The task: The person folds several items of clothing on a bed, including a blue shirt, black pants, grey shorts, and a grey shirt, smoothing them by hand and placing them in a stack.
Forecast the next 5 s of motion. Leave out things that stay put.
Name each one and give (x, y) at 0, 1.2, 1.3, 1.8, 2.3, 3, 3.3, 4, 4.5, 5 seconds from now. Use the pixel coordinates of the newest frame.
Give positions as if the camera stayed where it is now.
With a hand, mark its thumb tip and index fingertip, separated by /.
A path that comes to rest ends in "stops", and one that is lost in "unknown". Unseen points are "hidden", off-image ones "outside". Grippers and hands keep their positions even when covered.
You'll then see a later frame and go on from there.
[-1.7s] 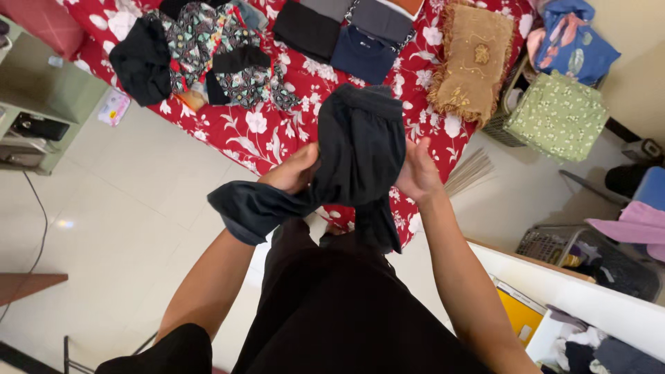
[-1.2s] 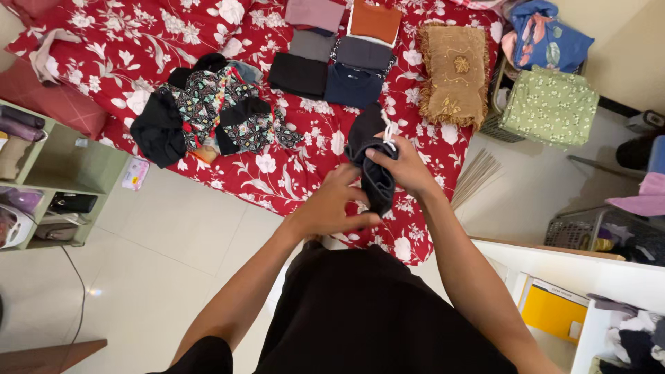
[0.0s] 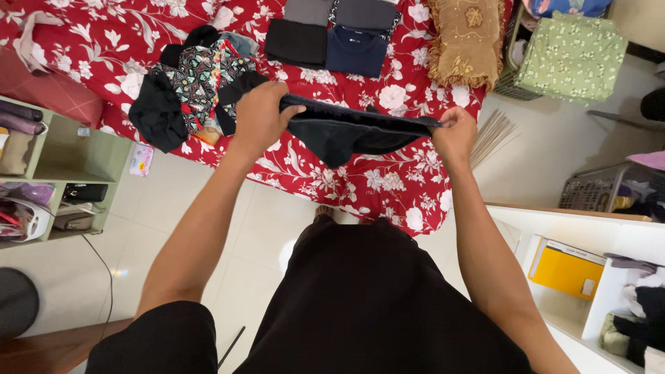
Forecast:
dark grey drawstring shorts: (353, 130) (333, 168) (357, 140) (355, 138) (341, 154) (324, 107) (339, 147) (338, 116) (367, 135) (383, 134)
left hand: (302, 107)/(286, 105) (254, 121)/(259, 123) (270, 110)/(275, 113) (433, 211)/(431, 201) (300, 81)/(300, 87) (299, 120)/(303, 103) (249, 143)/(239, 128) (264, 116)/(260, 108) (278, 109)/(269, 96) (300, 107)/(301, 89)
right hand: (431, 124)/(438, 126) (409, 186)/(399, 182) (447, 151)/(441, 143) (358, 108)/(351, 101) (390, 187)/(383, 178) (344, 141)/(342, 119) (394, 142)/(382, 109) (430, 161)/(432, 146) (457, 135)/(469, 123) (460, 143)/(469, 133)

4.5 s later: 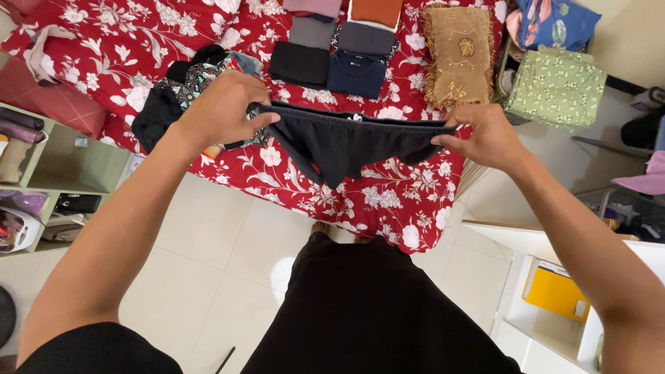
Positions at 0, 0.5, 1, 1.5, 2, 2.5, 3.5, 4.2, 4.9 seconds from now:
dark grey drawstring shorts: (353, 141) (370, 142) (396, 120) (446, 84) (381, 160) (363, 181) (365, 185) (365, 187) (352, 153)
left hand: (272, 117)/(265, 106) (294, 118)/(295, 102) (356, 86)/(350, 76) (392, 70)/(396, 61) (319, 160)/(326, 155) (325, 212)/(315, 208) (331, 237)/(328, 240) (329, 234)/(327, 238) (306, 172)/(308, 177)
right hand: (438, 142)/(448, 131) (443, 151)/(451, 142) (476, 130)/(484, 116) (489, 134)/(495, 126) (363, 216)/(361, 208) (414, 223)/(428, 220) (433, 228)/(436, 232) (436, 232)/(436, 233) (391, 112)/(388, 110)

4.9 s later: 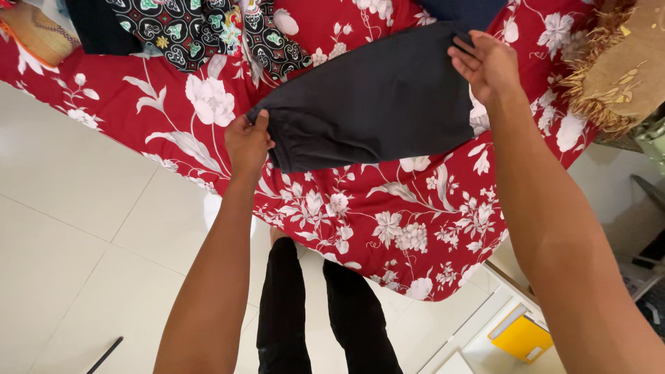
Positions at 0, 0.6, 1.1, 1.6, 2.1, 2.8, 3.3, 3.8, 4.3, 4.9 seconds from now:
dark grey drawstring shorts: (369, 102) (367, 101) (370, 106) (370, 108) (364, 105) (396, 98) (386, 105) (362, 102) (357, 113) (362, 104)
left hand: (265, 112)/(267, 123) (293, 141)/(271, 145) (287, 150)/(277, 155) (282, 156)/(269, 161) (457, 121)/(449, 97) (468, 116)/(459, 109) (379, 173)/(390, 141) (404, 160)/(416, 142) (397, 128)/(391, 121) (403, 139)/(413, 108)
right hand: (480, 41)/(471, 32) (459, 101)/(486, 93) (454, 128)/(456, 134) (474, 119)/(467, 115) (472, 109)/(467, 106) (418, 165)/(416, 149) (434, 141)/(436, 150) (437, 122)/(444, 129) (452, 101)/(466, 104) (426, 117)/(440, 95)

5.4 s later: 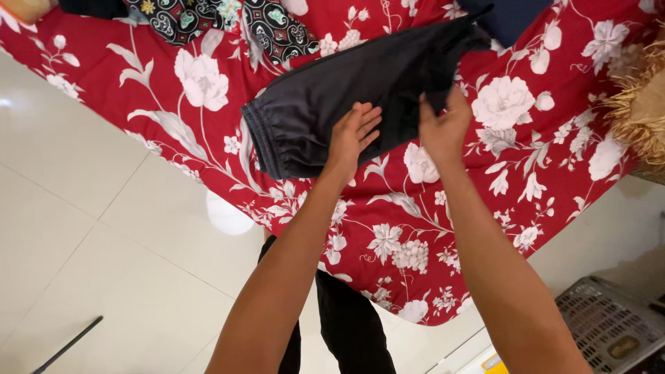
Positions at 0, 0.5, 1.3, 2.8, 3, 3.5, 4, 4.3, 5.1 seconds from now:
dark grey drawstring shorts: (359, 96) (322, 100) (320, 111) (299, 108) (304, 113) (303, 106) (286, 96) (291, 101) (288, 108)
left hand: (360, 110)/(371, 102) (324, 112)/(312, 91) (301, 97)/(301, 92) (306, 83)/(303, 69) (351, 59)/(350, 33) (328, 27)/(314, 15) (248, 132)/(265, 101) (224, 147)/(257, 120) (250, 129)/(268, 117)
right hand: (424, 103)/(430, 84) (332, 169)/(315, 137) (331, 49)/(328, 30) (346, 99)/(360, 79) (359, 117)/(372, 116) (365, 131)/(372, 132) (272, 159)/(290, 120) (237, 172)/(260, 128) (332, 143)/(363, 129)

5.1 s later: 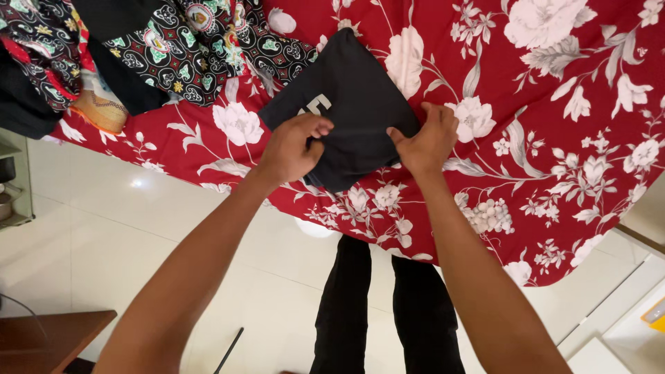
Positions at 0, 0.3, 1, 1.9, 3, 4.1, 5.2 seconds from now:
dark grey drawstring shorts: (343, 112) (327, 119) (328, 133) (342, 151) outside outside outside
left hand: (316, 142)/(327, 127) (349, 66)/(341, 83) (293, 109)/(288, 87) (308, 139)/(314, 103) outside outside outside
right hand: (392, 130)/(420, 106) (361, 155)/(367, 147) (320, 203)/(314, 180) (364, 168)/(371, 155) outside outside outside

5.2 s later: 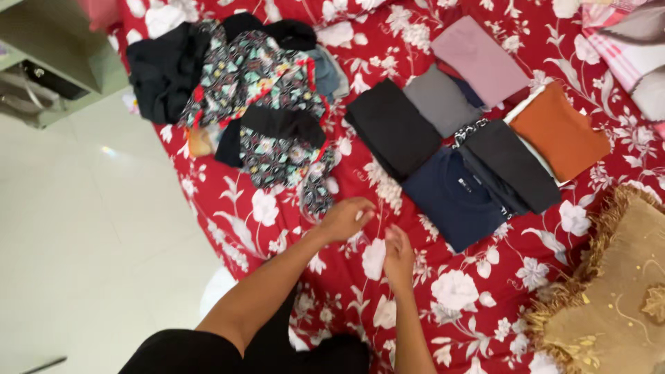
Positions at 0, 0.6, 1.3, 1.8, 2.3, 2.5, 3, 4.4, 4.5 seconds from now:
black shirt: (166, 73) (166, 73) (166, 73) (145, 143) (191, 155) (187, 165) (243, 281) outside outside
left hand: (374, 216)/(374, 209) (216, 210)/(218, 204) (152, 152)/(158, 150) (158, 126)/(169, 121) (113, 130)/(113, 86) (139, 195)/(155, 117) (250, 242)/(230, 219) (231, 276)/(292, 226) (267, 312)/(351, 225)
right hand: (390, 236)/(394, 226) (287, 211)/(290, 202) (178, 82)/(173, 55) (164, 178)/(169, 172) (288, 231)/(292, 221) (192, 214)/(220, 166) (379, 326)/(381, 305) unknown

